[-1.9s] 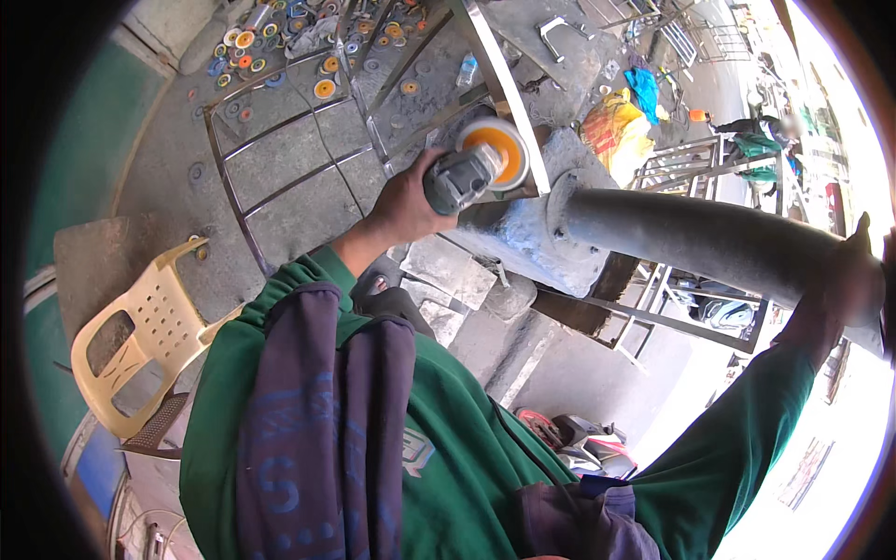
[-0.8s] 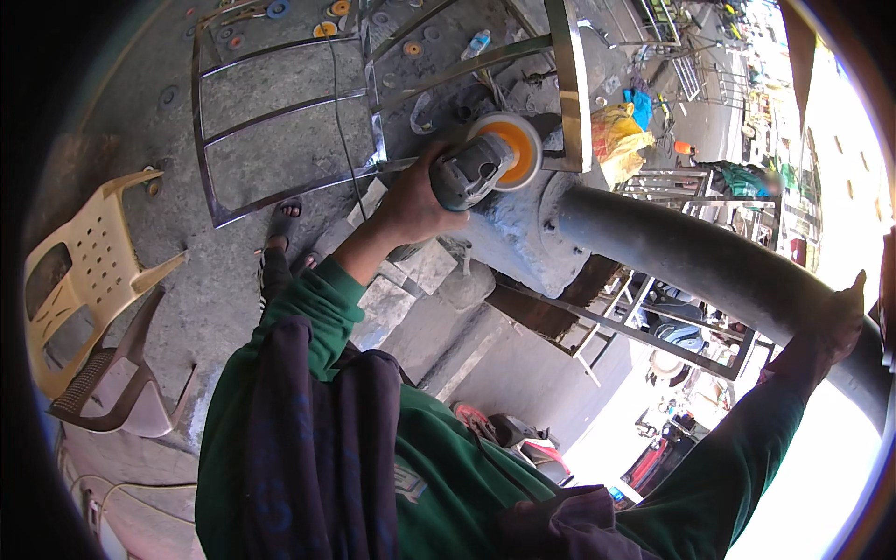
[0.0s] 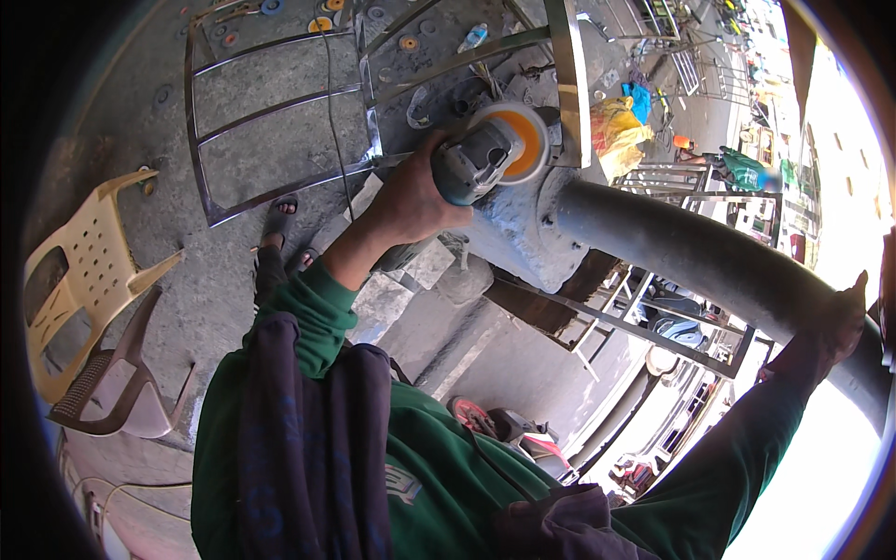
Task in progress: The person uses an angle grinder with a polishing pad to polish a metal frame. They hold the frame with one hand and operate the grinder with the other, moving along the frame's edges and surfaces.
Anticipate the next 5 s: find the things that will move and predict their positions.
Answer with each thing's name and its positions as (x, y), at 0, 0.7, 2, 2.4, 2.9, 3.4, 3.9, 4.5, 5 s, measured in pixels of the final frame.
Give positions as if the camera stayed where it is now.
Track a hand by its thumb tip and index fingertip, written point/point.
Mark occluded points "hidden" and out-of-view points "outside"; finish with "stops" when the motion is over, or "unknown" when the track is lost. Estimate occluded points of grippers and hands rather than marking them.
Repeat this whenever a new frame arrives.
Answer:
angle grinder with orange and white polishing pad: (484, 155) (512, 179) (489, 197) (492, 198) (489, 191) (495, 185) (476, 171) (490, 178) (495, 184)
left hand: (467, 211)/(459, 141) (483, 235)/(488, 165) (468, 244)/(468, 176) (467, 245)/(471, 177) (469, 239)/(469, 174) (473, 233)/(472, 166) (461, 223)/(458, 154) (471, 229)/(468, 159) (472, 235)/(472, 166)

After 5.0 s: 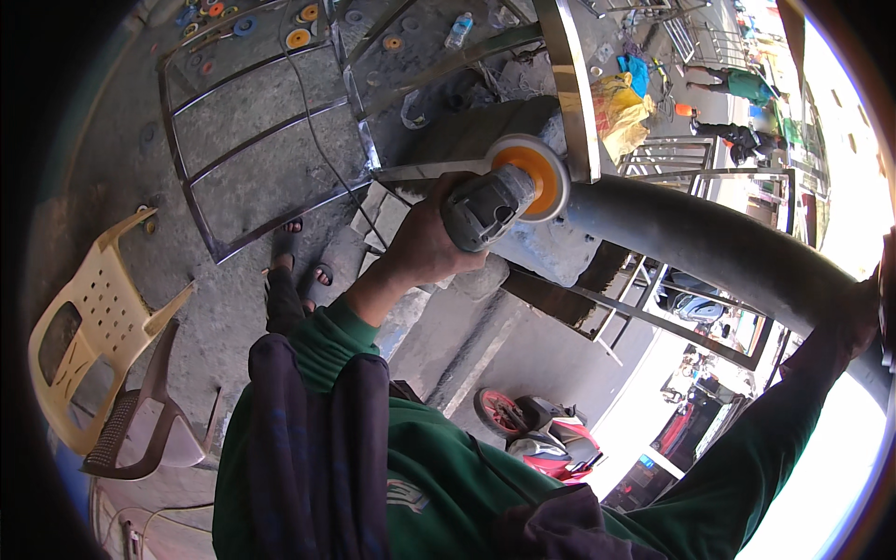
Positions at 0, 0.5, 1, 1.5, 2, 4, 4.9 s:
angle grinder with orange and white polishing pad: (500, 197) (530, 206) (535, 208) (464, 185) (470, 177) (478, 194) (456, 196)
left hand: (481, 253)/(473, 180) (506, 252)/(495, 181) (504, 244)/(499, 180) (462, 237)/(443, 175) (462, 231)/(443, 164) (465, 242)/(455, 179) (449, 243)/(439, 182)

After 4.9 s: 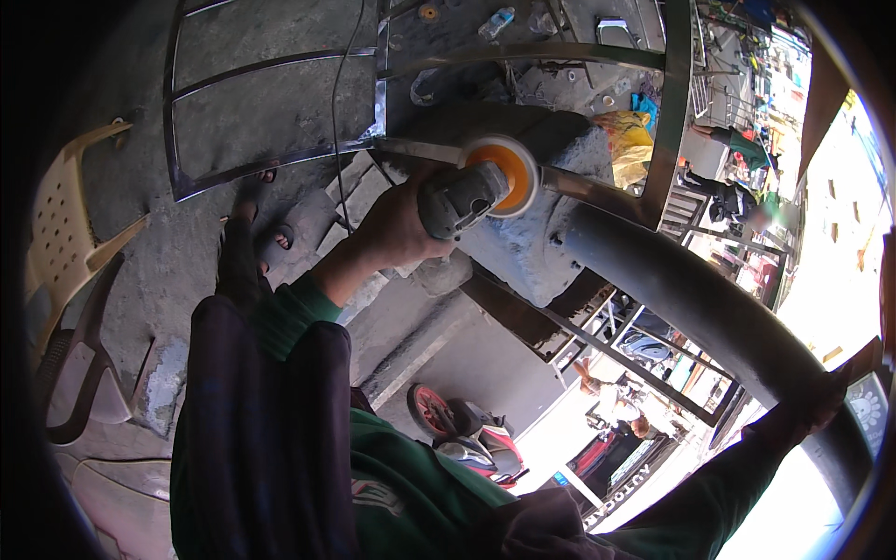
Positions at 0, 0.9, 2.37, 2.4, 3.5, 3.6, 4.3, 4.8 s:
grey-green polishing compound stick: (860, 363) (454, 355) (262, 286) (262, 279) outside outside hidden hidden
right hand: (837, 370)/(849, 364) (443, 358)/(449, 338) (241, 277)/(257, 264) (241, 271)/(256, 258) outside outside unknown

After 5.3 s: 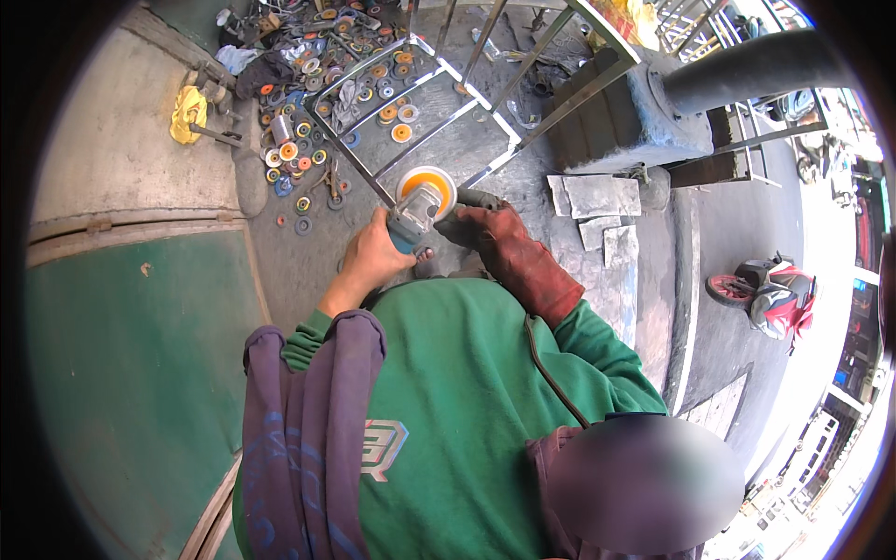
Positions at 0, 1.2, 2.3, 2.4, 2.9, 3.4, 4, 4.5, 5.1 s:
angle grinder with orange and white polishing pad: (419, 210) (590, 114) (607, 93) (608, 95) (608, 99) (609, 93) (596, 75) (590, 106) (567, 117)
grey-green polishing compound stick: (477, 199) (671, 69) outside outside outside outside stops
left hand: (412, 256)/(388, 219) (594, 155)/(565, 122) (609, 137)/(582, 102) (611, 137)/(583, 102) (609, 143)/(585, 109) (610, 136)/(586, 101) (602, 117)/(571, 84) (601, 142)/(578, 113) (585, 148)/(560, 124)
right hand: (471, 208)/(450, 205) (682, 65)/(663, 66) outside outside outside outside outside outside outside

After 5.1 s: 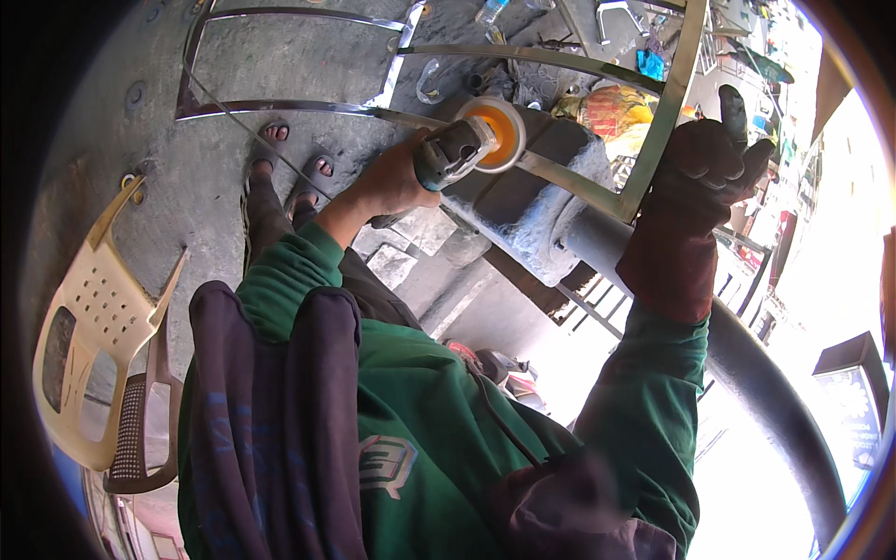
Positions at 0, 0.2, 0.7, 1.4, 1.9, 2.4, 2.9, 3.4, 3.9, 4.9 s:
angle grinder with orange and white polishing pad: (463, 146) (488, 150) (500, 144) (505, 151) (520, 157) (529, 161) (495, 152) (476, 137) (428, 128) (432, 136)
left hand: (440, 197)/(448, 144) (459, 197)/(469, 142) (475, 198)/(479, 139) (491, 201)/(485, 149) (494, 206)/(492, 153) (503, 215)/(500, 158) (472, 202)/(465, 148) (469, 195)/(461, 146) (438, 180)/(432, 148) (434, 190)/(436, 158)

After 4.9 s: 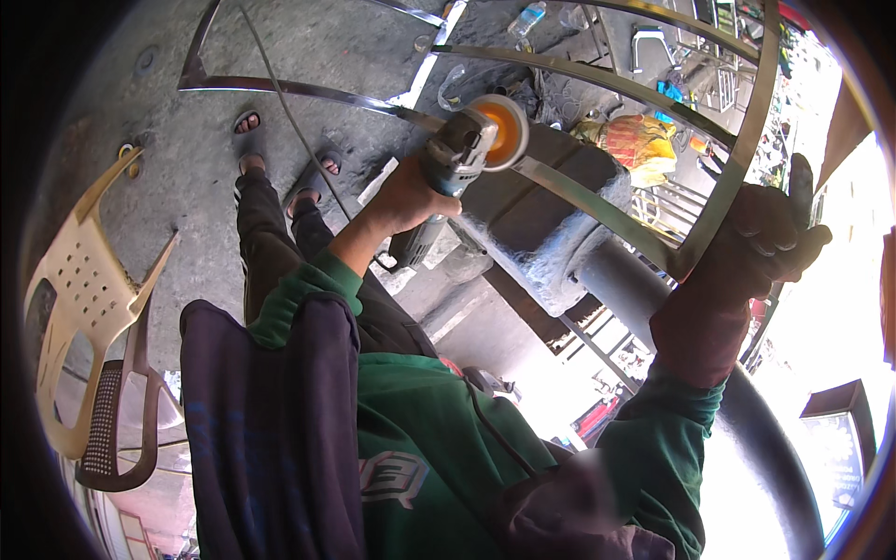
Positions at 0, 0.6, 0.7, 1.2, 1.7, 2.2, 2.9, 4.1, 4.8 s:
angle grinder with orange and white polishing pad: (463, 147) (462, 149) (441, 142) (448, 149) (463, 162) (419, 134) (478, 161) (479, 188) (456, 191)
grey-green polishing compound stick: (801, 189) (802, 193) (802, 192) (801, 191) (804, 193) (804, 195) (803, 193) (795, 192) (792, 205)
left hand: (458, 209)/(463, 172) (458, 206)/(453, 163) (443, 196)/(437, 160) (448, 205)/(436, 155) (447, 216)/(433, 164) (421, 184)/(404, 149) (455, 220)/(450, 166) (440, 233)/(456, 180) (425, 233)/(435, 189)

